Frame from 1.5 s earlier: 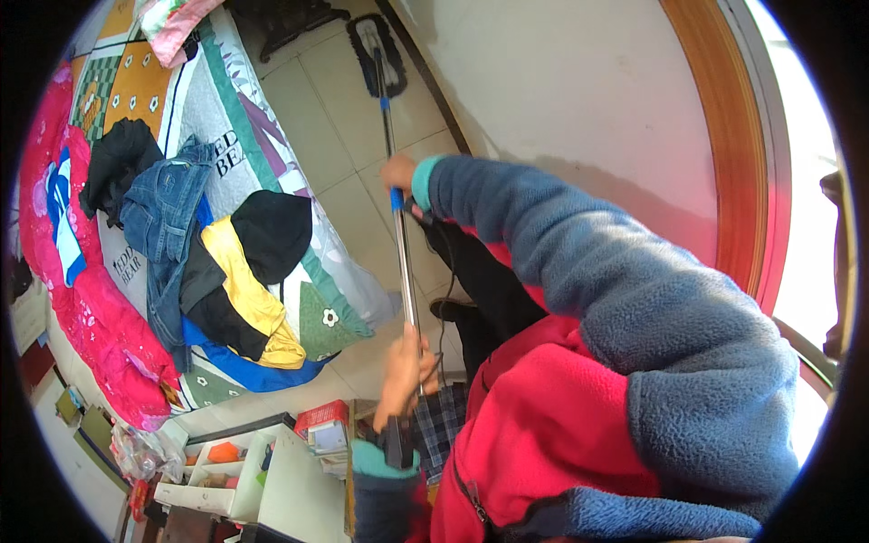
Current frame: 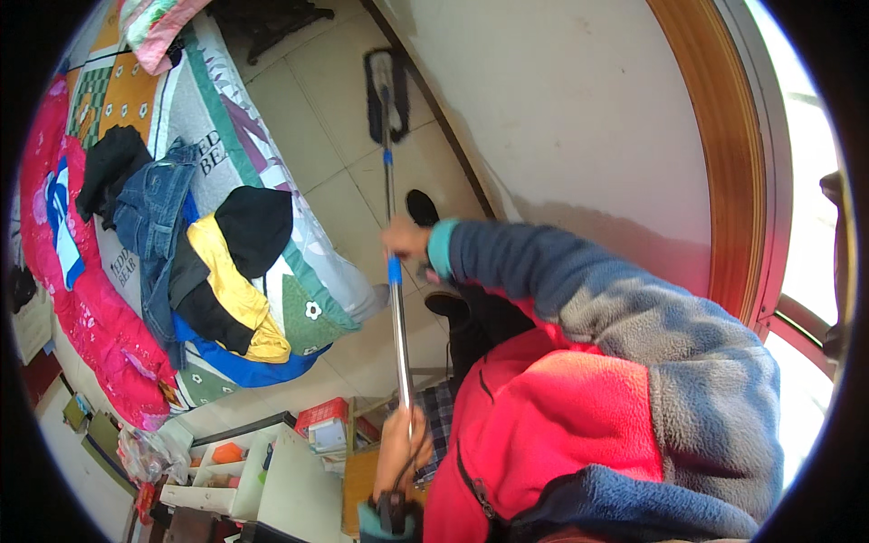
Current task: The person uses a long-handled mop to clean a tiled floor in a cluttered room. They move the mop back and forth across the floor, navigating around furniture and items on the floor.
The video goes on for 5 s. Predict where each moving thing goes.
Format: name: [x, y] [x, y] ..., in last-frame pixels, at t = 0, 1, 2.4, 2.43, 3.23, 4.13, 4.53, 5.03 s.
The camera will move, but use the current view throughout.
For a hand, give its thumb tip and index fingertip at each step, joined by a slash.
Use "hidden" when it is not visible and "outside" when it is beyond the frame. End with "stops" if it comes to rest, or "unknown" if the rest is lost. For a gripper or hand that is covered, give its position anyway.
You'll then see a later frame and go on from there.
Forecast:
long-handled flat mop: [390, 187] [373, 211] [405, 351] [405, 349] [360, 101] [328, 3] outside [345, 36]
left hand: [402, 401]/[422, 421] [424, 407]/[438, 422] [457, 514]/[470, 525] [455, 514]/[468, 525] [379, 289]/[403, 316] [337, 75]/[354, 81] [359, 67]/[379, 78] [348, 123]/[369, 150]
right hand: [391, 255]/[397, 253] [386, 257]/[381, 259] [415, 408]/[425, 408] [412, 403]/[422, 405] [361, 143]/[362, 155] [355, 54]/[351, 70] [406, 66]/[398, 79] [343, 108]/[346, 107]

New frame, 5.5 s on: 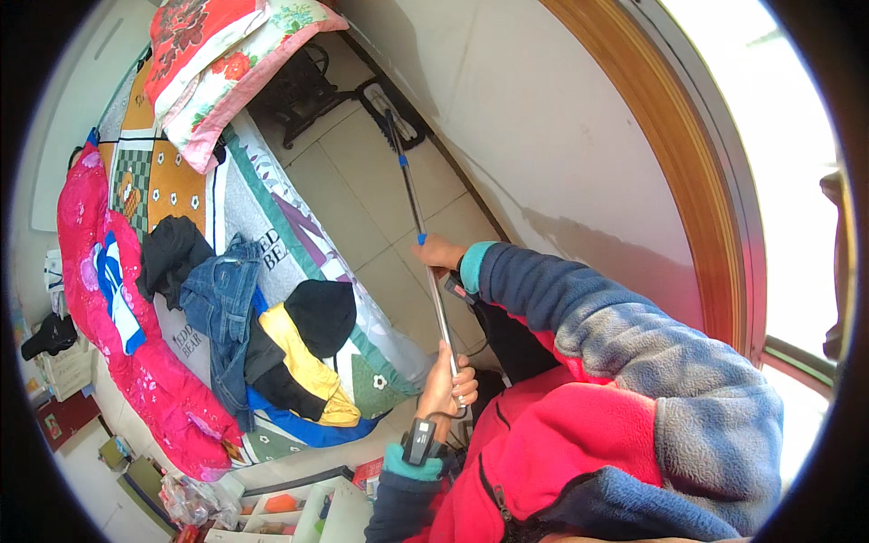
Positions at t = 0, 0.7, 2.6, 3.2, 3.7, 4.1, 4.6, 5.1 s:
long-handled flat mop: [411, 194] [416, 324] [363, 254] [353, 245] [347, 231] [356, 212] [392, 288] [420, 378]
left hand: [440, 340]/[462, 364] [406, 481]/[422, 478] [386, 437]/[416, 441] [356, 434]/[379, 446] [360, 412]/[383, 426] [372, 385]/[386, 401] [350, 476]/[346, 480] [324, 516]/[316, 517]
right hand: [413, 248]/[423, 262] [399, 354]/[400, 362] [369, 319]/[375, 320] [343, 289]/[341, 302] [340, 276]/[338, 290] [341, 254]/[340, 266] [373, 292]/[371, 303] [381, 355]/[373, 363]

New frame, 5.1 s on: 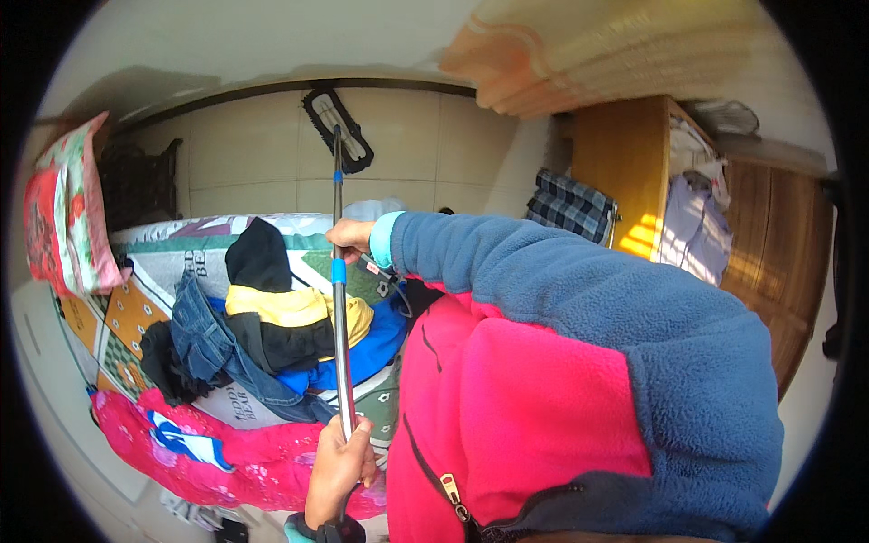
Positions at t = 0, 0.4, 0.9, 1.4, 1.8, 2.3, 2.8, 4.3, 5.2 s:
long-handled flat mop: [338, 206] [419, 215] [507, 217] [518, 199] [501, 246] [483, 330] [450, 364] [446, 362] [455, 356]
left hand: [368, 421]/[368, 430] [399, 431]/[390, 436] [432, 386]/[419, 384] [420, 319]/[409, 310] [378, 366]/[369, 357] [376, 463]/[371, 459] [365, 500]/[361, 488] [337, 422]/[345, 409] [380, 463]/[378, 449]
right hand: [327, 238]/[331, 251] [372, 234]/[368, 245] [460, 215]/[453, 218] [473, 194]/[463, 200] [456, 240]/[442, 248] [435, 317]/[427, 330] [405, 362]/[398, 367] [431, 342]/[420, 348] [436, 333]/[420, 346]

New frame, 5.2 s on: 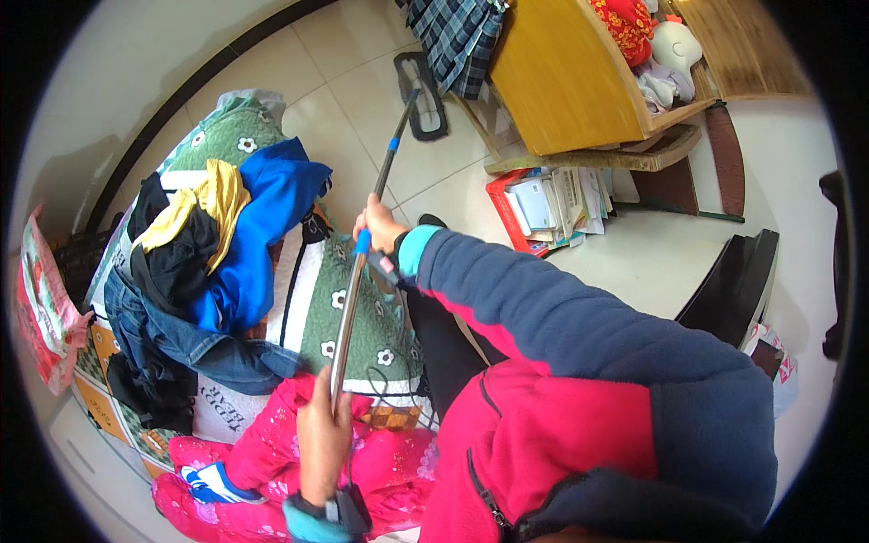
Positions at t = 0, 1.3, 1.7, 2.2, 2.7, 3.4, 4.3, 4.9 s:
long-handled flat mop: [383, 176] [357, 167] [406, 342] [434, 368] [458, 282] [487, 404] [508, 423] [507, 440]
left hand: [346, 399]/[330, 372] [424, 378]/[425, 367] [448, 509]/[454, 503] [455, 526]/[467, 523] [478, 447]/[486, 453] [491, 520]/[492, 521] [510, 519]/[507, 521] [512, 531]/[511, 530]
right hand: [373, 189]/[362, 215] [343, 209]/[352, 223] [395, 370]/[408, 379] [415, 390]/[420, 397] [429, 297]/[435, 293] [462, 410]/[463, 416] [482, 425]/[483, 427] [486, 448]/[485, 452]

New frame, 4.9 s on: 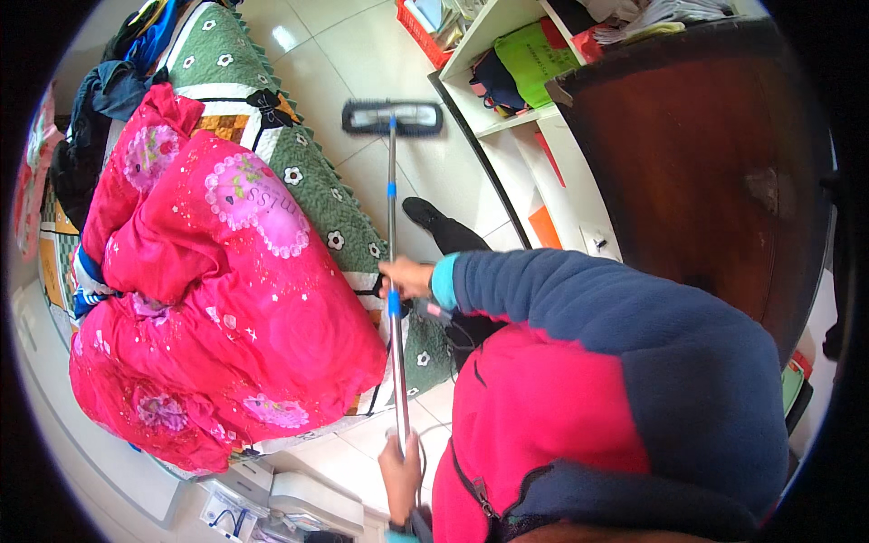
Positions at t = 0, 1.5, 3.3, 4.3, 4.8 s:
long-handled flat mop: [391, 228] [451, 361] [478, 377] [466, 303] [470, 401]
left hand: [409, 438]/[410, 440] [480, 498]/[489, 507] [462, 508]/[459, 519] [494, 432]/[500, 445] [468, 509]/[471, 515]
right hand: [376, 266]/[378, 279] [448, 392]/[456, 395] [450, 382]/[451, 388] [450, 320]/[449, 318] [451, 415]/[457, 418]

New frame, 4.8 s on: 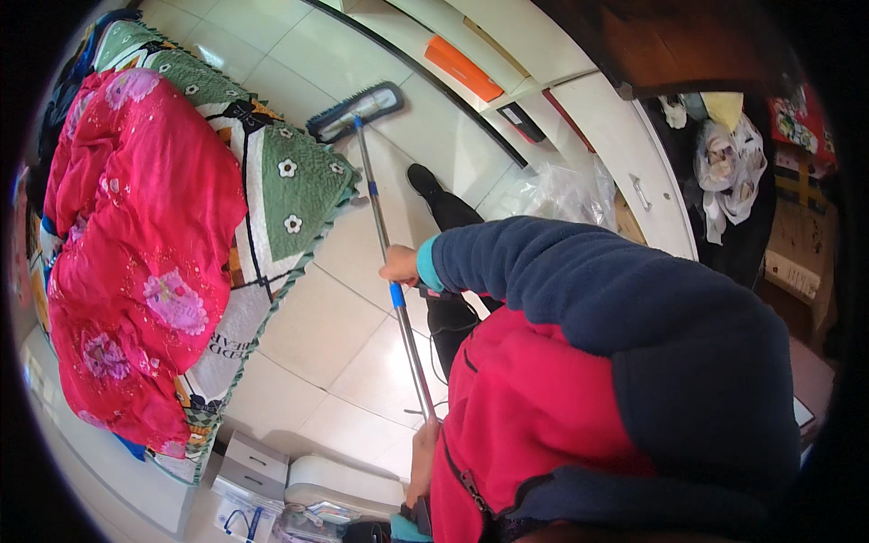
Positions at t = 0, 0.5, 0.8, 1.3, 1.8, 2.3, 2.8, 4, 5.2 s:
long-handled flat mop: [380, 224] [393, 250] [369, 151] [395, 210] [438, 274] [470, 289] [435, 329] [434, 304] [433, 298]
left hand: [432, 419]/[448, 434] [435, 450]/[438, 465] [413, 335]/[427, 360] [384, 405]/[382, 430] [392, 435]/[382, 458] [406, 439]/[393, 460] [387, 485]/[371, 490] [394, 462]/[392, 457] [459, 441]/[475, 449]
right hand: [383, 274]/[397, 280] [408, 313]/[406, 310] [367, 205]/[368, 205] [365, 247]/[366, 256] [397, 283]/[398, 288] [423, 289]/[419, 296] [389, 334]/[389, 344] [399, 314]/[394, 319] [426, 313]/[424, 312]

